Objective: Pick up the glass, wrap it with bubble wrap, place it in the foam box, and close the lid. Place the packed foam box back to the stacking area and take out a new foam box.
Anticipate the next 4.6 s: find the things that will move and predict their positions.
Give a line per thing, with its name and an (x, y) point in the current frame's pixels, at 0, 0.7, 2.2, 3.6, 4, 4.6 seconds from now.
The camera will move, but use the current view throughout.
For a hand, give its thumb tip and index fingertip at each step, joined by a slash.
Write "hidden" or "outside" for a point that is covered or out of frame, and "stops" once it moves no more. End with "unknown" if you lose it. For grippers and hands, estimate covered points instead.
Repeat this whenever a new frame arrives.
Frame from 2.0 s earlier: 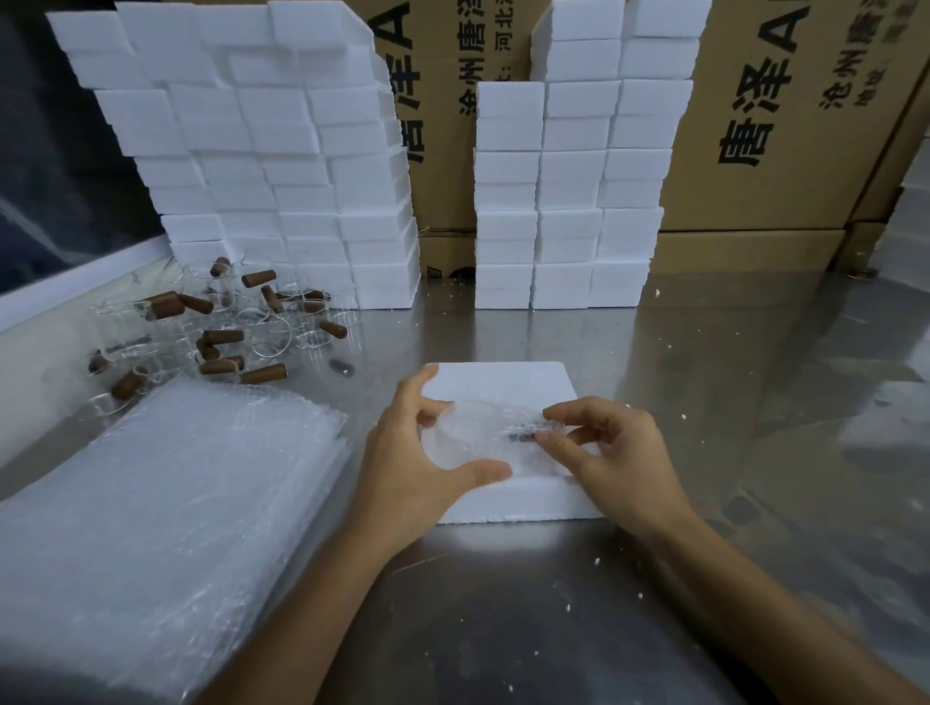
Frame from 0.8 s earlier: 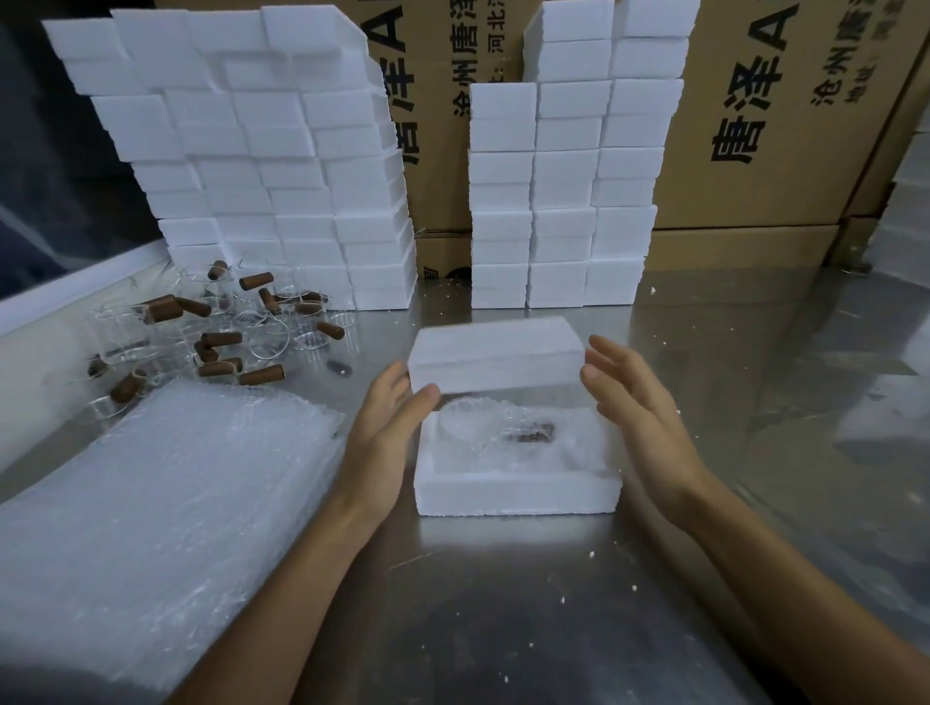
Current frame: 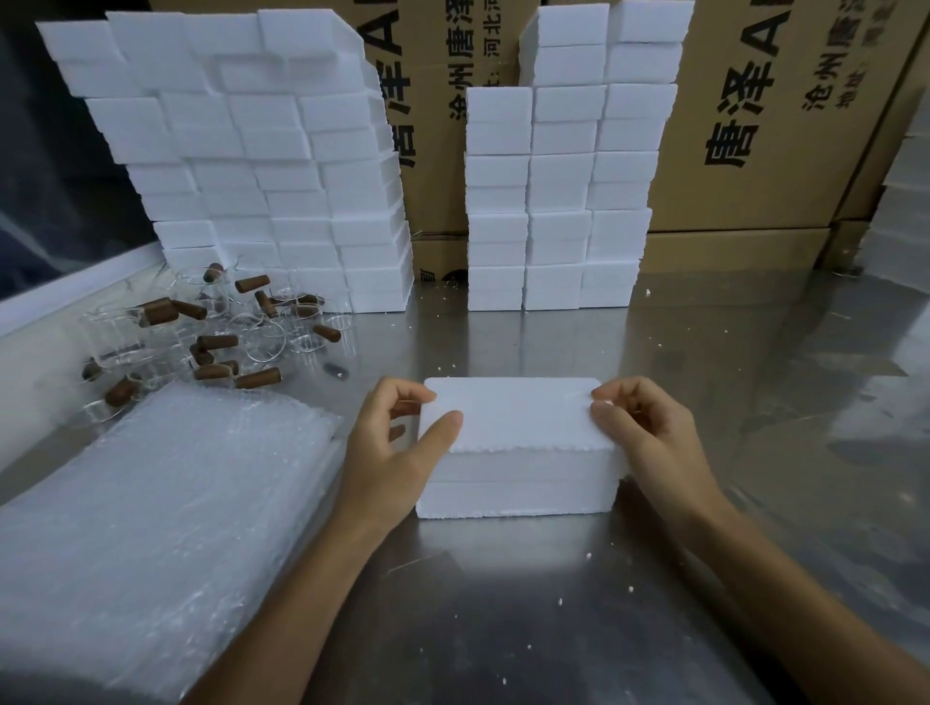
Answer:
left hand: (456, 417)/(437, 405) (446, 414)/(446, 387) (440, 484)/(439, 394) unknown
right hand: (591, 407)/(593, 408) (553, 423)/(559, 361) (574, 504)/(564, 399) unknown

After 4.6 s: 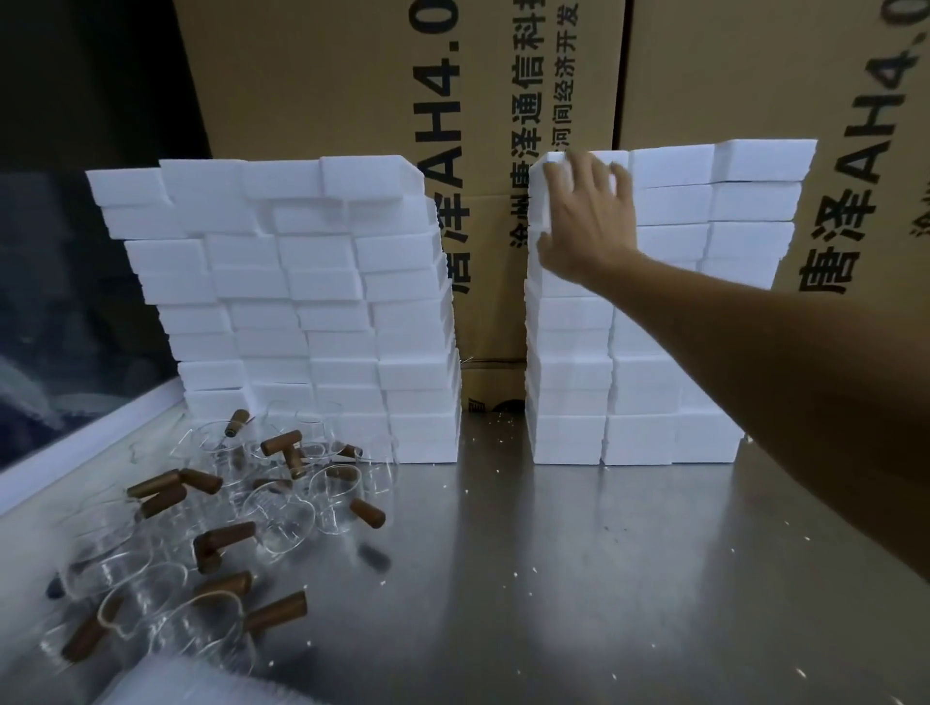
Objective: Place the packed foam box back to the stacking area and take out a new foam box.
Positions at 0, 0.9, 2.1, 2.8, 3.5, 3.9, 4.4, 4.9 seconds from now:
white foam box base: (382, 215) hidden hidden outside outside outside stops
white foam box lid: (371, 177) hidden hidden outside outside outside outside outside

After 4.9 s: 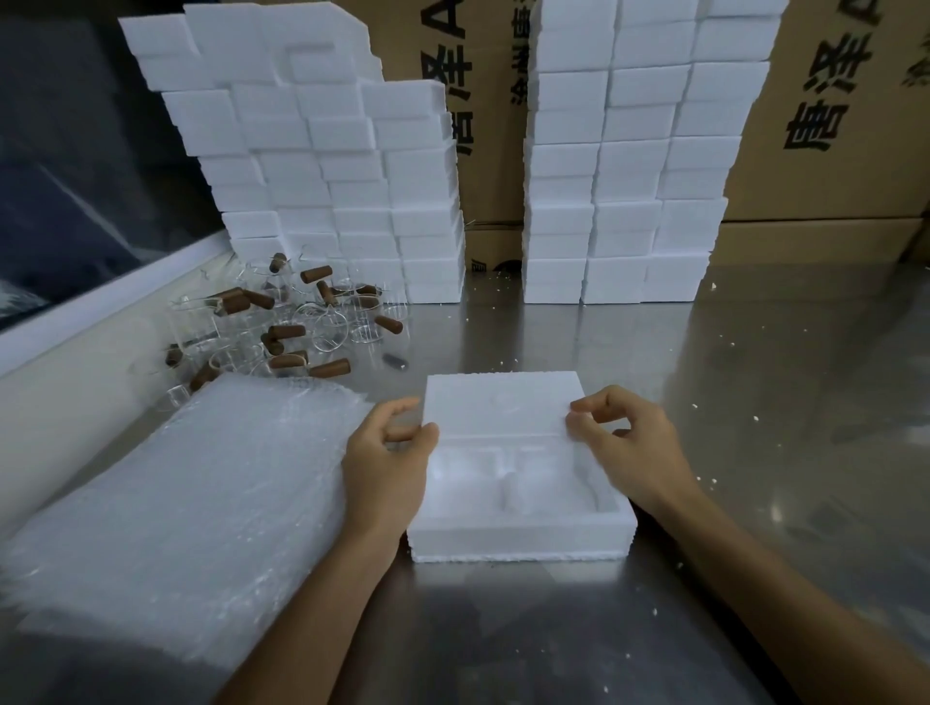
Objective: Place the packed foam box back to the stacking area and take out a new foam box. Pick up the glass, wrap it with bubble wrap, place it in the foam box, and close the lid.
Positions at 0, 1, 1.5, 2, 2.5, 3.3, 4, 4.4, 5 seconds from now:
glass cup with wooden handle: (298, 371) (308, 371) (445, 349) (498, 393) (532, 425) (533, 412) (564, 389) (584, 397) (501, 316)
clear bubble wrap pouch: (196, 509) (196, 509) (196, 509) (196, 509) (196, 509) (194, 490) (404, 346) (413, 357) (388, 356)
left hand: (428, 423)/(426, 405) (410, 433)/(426, 439) (423, 401)/(429, 409) (511, 447)/(469, 345) (525, 459)/(503, 368) (327, 418)/(314, 432) (454, 412)/(461, 378) (430, 381)/(429, 385) (455, 432)/(468, 353)
right hand: (573, 411)/(572, 412) (331, 377)/(335, 370) (499, 354)/(483, 347) (561, 393)/(541, 373) (528, 470)/(554, 377) (526, 459)/(568, 377) (545, 435)/(606, 375) (535, 455)/(600, 431) (557, 282)/(519, 338)

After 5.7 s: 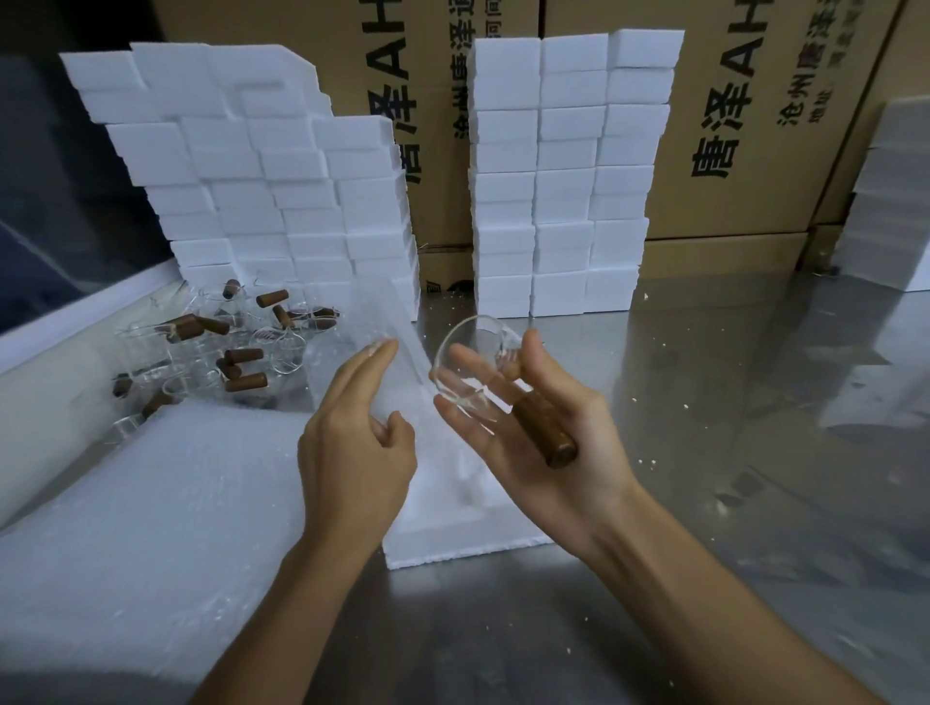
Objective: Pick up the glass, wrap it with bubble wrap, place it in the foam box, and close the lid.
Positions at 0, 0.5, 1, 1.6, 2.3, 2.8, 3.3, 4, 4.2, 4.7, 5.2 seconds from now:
glass cup with wooden handle: (484, 371) (487, 375) (465, 365) (470, 386) (440, 418) (425, 421) (407, 415) (463, 394) (479, 407) (477, 436) (465, 433)
clear bubble wrap pouch: (366, 337) (405, 355) (402, 335) (506, 372) (519, 426) (508, 429) (474, 406) (509, 319) (514, 333) (506, 361) (481, 367)
left hand: (399, 416)/(388, 336) (427, 439)/(443, 340) (452, 454)/(489, 347) (482, 439)/(488, 365) (435, 392)/(411, 363) (431, 394)/(409, 368) (402, 377)/(411, 372) (447, 386)/(456, 366) (461, 401)/(469, 377) (499, 425)/(498, 397) (469, 393)/(473, 376)
right hand: (512, 332)/(479, 354) (495, 338)/(485, 363) (463, 381)/(448, 365) (458, 374)/(449, 362) unknown

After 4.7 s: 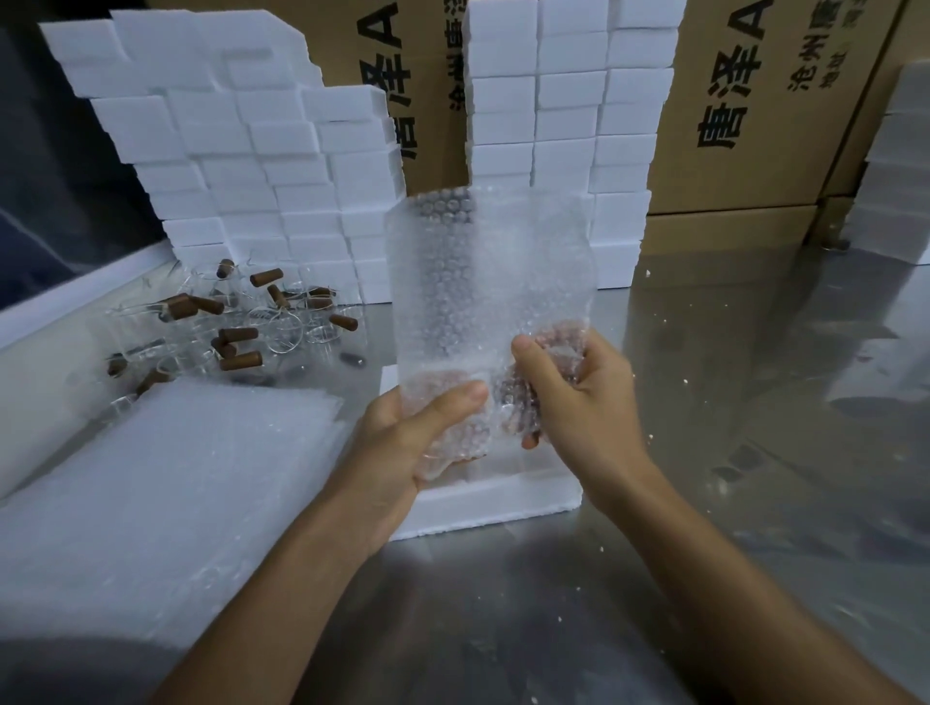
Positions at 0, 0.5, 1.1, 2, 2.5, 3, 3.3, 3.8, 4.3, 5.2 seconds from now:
glass cup with wooden handle: (468, 407) (455, 405) (461, 415) (487, 409) (493, 395) (444, 382) (478, 412) (466, 412) (465, 425) (507, 415)
clear bubble wrap pouch: (487, 320) (468, 331) (459, 386) (484, 409) (493, 391) (454, 374) (500, 386) (466, 406) (465, 425) (510, 415)
left hand: (488, 395)/(489, 369) (457, 362)/(465, 348) (470, 383)/(488, 354) (473, 395)/(444, 384) (522, 423)/(500, 428) (464, 382)/(434, 344) (497, 433)/(490, 414) (522, 445)/(462, 357) (509, 439)/(458, 405) (495, 403)/(495, 405)
right hand: (521, 340)/(526, 354) (516, 346)/(526, 303) (514, 356)/(547, 425) (506, 355)/(515, 392) (520, 356)/(513, 378) (537, 347)/(508, 362) (531, 368)/(507, 366) (480, 419)/(487, 448) (448, 447)/(471, 433) (505, 429)/(470, 402)

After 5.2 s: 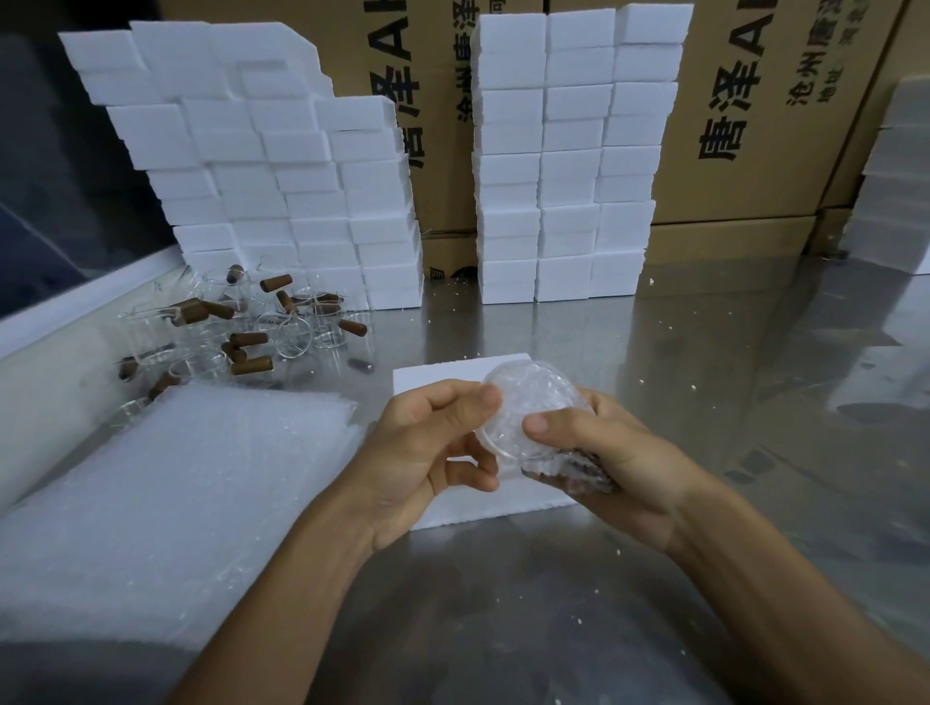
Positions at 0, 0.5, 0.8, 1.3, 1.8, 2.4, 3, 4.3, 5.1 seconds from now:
white foam box lid: (443, 374) (443, 374) (443, 374) (443, 374) (443, 374) (443, 374) (443, 374) (443, 374) (501, 374)
glass cup with wooden handle: (529, 416) (502, 390) (522, 400) (517, 398) (497, 379) (511, 380) (471, 428) (481, 439) (481, 439)
clear bubble wrap pouch: (532, 416) (506, 387) (526, 397) (525, 398) (504, 378) (518, 383) (477, 428) (485, 440) (485, 440)
left hand: (519, 404)/(515, 407) (479, 404)/(481, 375) (495, 428)/(492, 386) (512, 454)/(487, 363) (488, 421)/(462, 339) (508, 450)/(459, 350) (487, 459)/(460, 396) (465, 415)/(439, 373) (391, 357)/(401, 362)
right hand: (529, 430)/(491, 403) (529, 404)/(515, 358) (534, 421)/(515, 366) (519, 458)/(530, 364) (524, 418)/(548, 329) (582, 364)/(574, 353) (531, 417)/(524, 396) (544, 401)/(556, 364) (628, 349)/(601, 336)

